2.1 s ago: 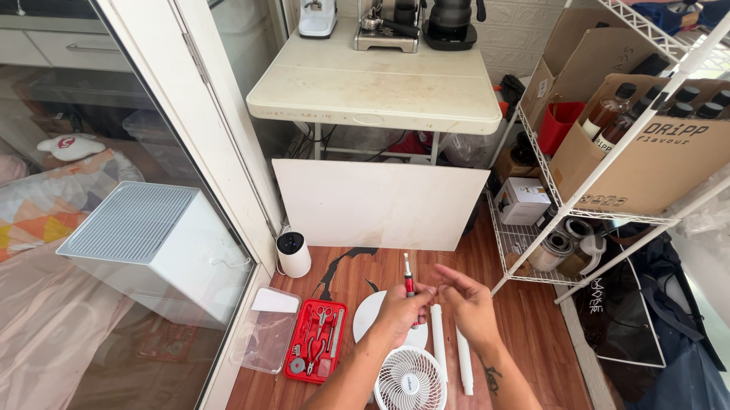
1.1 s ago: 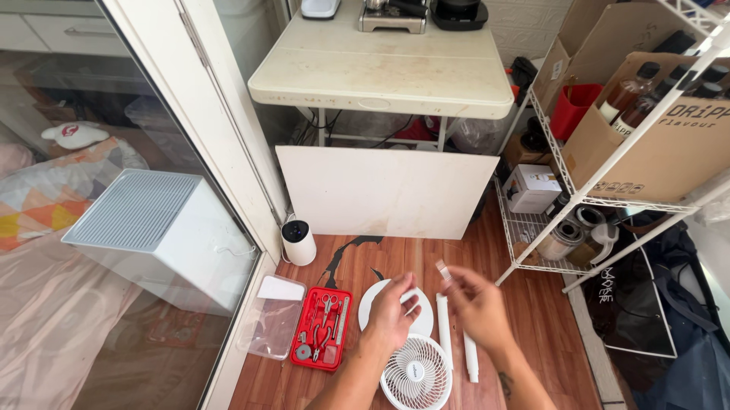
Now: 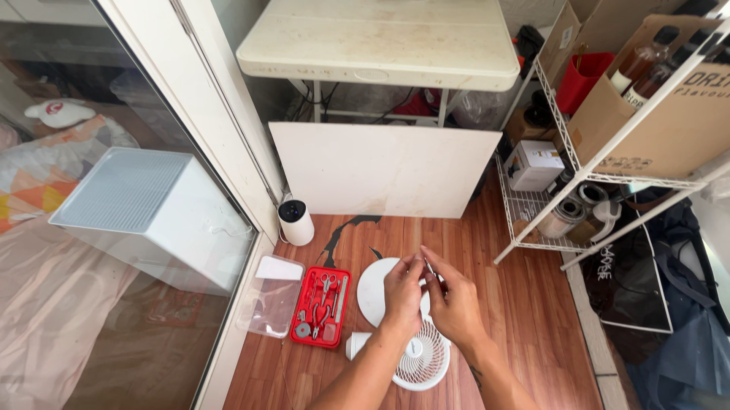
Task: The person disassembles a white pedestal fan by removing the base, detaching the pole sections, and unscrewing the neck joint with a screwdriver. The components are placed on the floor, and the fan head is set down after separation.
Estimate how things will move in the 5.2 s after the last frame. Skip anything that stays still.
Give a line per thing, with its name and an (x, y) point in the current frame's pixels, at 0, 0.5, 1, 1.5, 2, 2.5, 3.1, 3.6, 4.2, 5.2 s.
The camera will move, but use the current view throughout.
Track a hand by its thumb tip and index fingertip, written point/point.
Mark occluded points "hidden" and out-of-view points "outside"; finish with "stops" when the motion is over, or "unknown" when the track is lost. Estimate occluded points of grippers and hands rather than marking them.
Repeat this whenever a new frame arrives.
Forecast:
red and gray screwdriver: (439, 280) (439, 278) (446, 271) (437, 271) hidden hidden hidden hidden hidden (506, 357)
white fan head: (413, 352) (413, 352) (413, 352) (413, 352) (413, 352) (413, 352) (413, 352) (423, 356) (428, 356) (421, 357)
white pole tube with tapered end: (470, 330) (470, 330) (470, 330) (470, 330) (470, 330) (470, 330) (470, 330) (470, 330) (464, 280) (457, 265)
left hand: (419, 257)/(426, 258) (425, 258)/(428, 264) (433, 269)/(434, 271) (424, 276)/(425, 272) (423, 291)/(423, 284) (420, 304)/(419, 295) (405, 319)/(405, 305) (378, 368)/(387, 331) (385, 371)/(389, 338) (378, 382)/(397, 333)
right hand: (428, 275)/(424, 245) (430, 276)/(426, 250) (438, 273)/(433, 260) (435, 272)/(429, 270) (441, 281)/(435, 284) (442, 287)/(437, 295) (476, 314)/(475, 314) (478, 340)/(493, 330) (472, 346)/(486, 342) (471, 331)/(475, 334)

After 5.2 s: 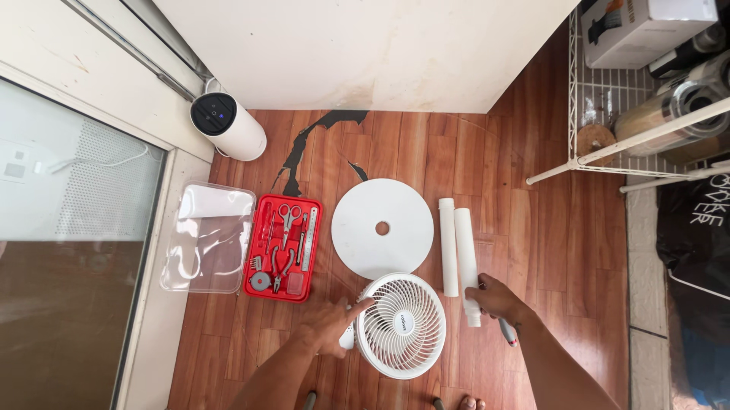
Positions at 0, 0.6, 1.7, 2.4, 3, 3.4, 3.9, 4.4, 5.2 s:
red and gray screwdriver: (505, 327) (513, 302) hidden hidden hidden hidden hidden outside outside
white fan head: (398, 326) (378, 218) outside hidden hidden hidden hidden hidden hidden
white pole tube with tapered end: (467, 265) (496, 242) hidden hidden hidden hidden hidden hidden hidden
left hand: (340, 359)/(370, 296) (346, 307)/(318, 219) outside/(435, 180) unknown
right hand: (467, 292)/(470, 291) (493, 265)/(478, 235) outside outside outside outside outside unknown

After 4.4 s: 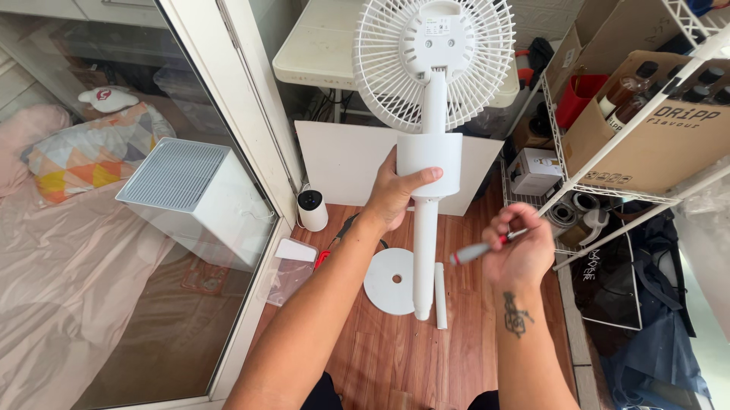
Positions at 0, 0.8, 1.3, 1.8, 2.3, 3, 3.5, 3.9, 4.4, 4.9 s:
red and gray screwdriver: (488, 245) (490, 239) (483, 232) (480, 236) (476, 235) (456, 255) (446, 290) (440, 310) (434, 329) (472, 278)
white fan head: (433, 73) (448, 79) (452, 82) (455, 85) (446, 94) (426, 162) (437, 191) (442, 185) (440, 182) (428, 168)
white pole tube with tapered end: (424, 257) (434, 269) (432, 272) (429, 273) (429, 276) (418, 279) (424, 274) (424, 261) (420, 256) (416, 256)
left hand: (438, 171)/(430, 147) (448, 181)/(440, 154) (450, 186)/(442, 157) (449, 190)/(442, 161) (444, 196)/(435, 164) (426, 232)/(420, 208) (434, 240)/(429, 219) (433, 233)/(432, 214) (430, 230)/(429, 212) (424, 224)/(422, 208)
right hand: (523, 216)/(514, 215) (542, 221)/(537, 212) (527, 215)/(518, 209) (516, 216)/(505, 215) (509, 211)/(497, 209) (445, 251)/(440, 254) (438, 329)/(441, 327) (430, 337)/(433, 337) (426, 327)/(432, 333) (458, 272)/(460, 272)

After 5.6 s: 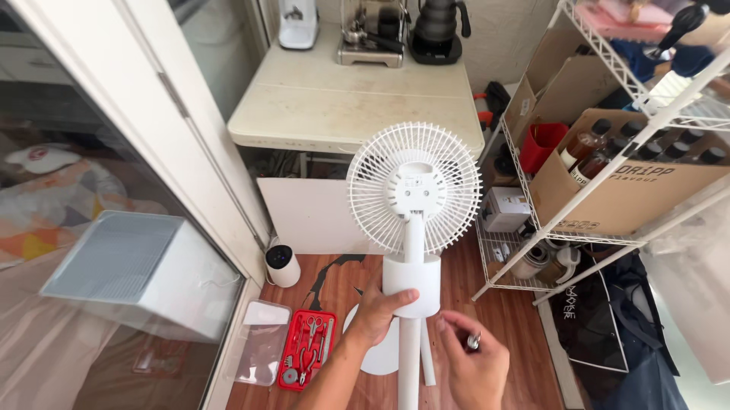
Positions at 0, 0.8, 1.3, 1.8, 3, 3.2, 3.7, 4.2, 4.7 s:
red and gray screwdriver: (472, 342) (467, 364) (459, 358) (444, 371) (456, 351) (465, 393) (460, 368) (452, 369) (450, 364)
white fan head: (414, 205) (425, 197) (422, 196) (423, 199) (398, 195) (391, 191) stops
white pole tube with tapered end: (409, 367) (424, 408) (419, 403) (413, 403) (419, 399) (417, 393) stops
left hand: (414, 294)/(411, 260) (435, 315)/(422, 269) (433, 316)/(420, 271) (434, 316)/(418, 273) (429, 306)/(406, 263) (425, 299)/(401, 260) (422, 296)/(401, 258) stops
right hand: (441, 327)/(443, 317) (432, 346)/(434, 341) (426, 341)/(429, 343) (427, 338)/(426, 339) (431, 352)/(439, 348) (453, 377)/(445, 354) (463, 382)/(464, 359) (452, 384)/(455, 357) (452, 379)/(453, 353)

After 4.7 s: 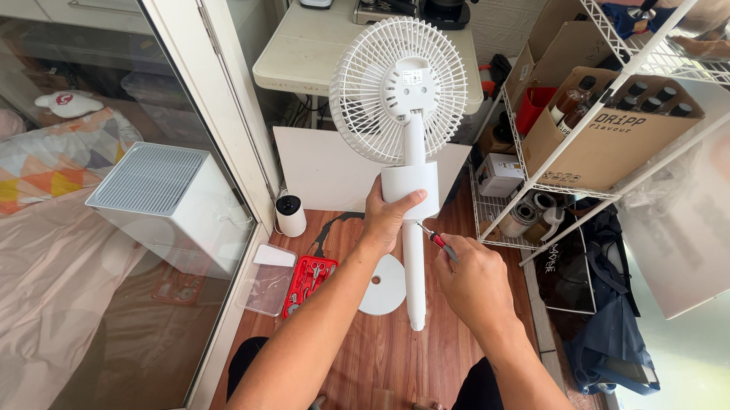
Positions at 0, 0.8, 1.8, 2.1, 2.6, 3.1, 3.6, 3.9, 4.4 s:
right hand: (442, 252)/(444, 236) (440, 249)/(444, 240) (445, 256)/(446, 241) (433, 249)/(446, 247) (437, 257)/(444, 246) (440, 262)/(447, 251) (436, 258)/(448, 254) (434, 255)/(449, 255) (437, 248)/(454, 255)

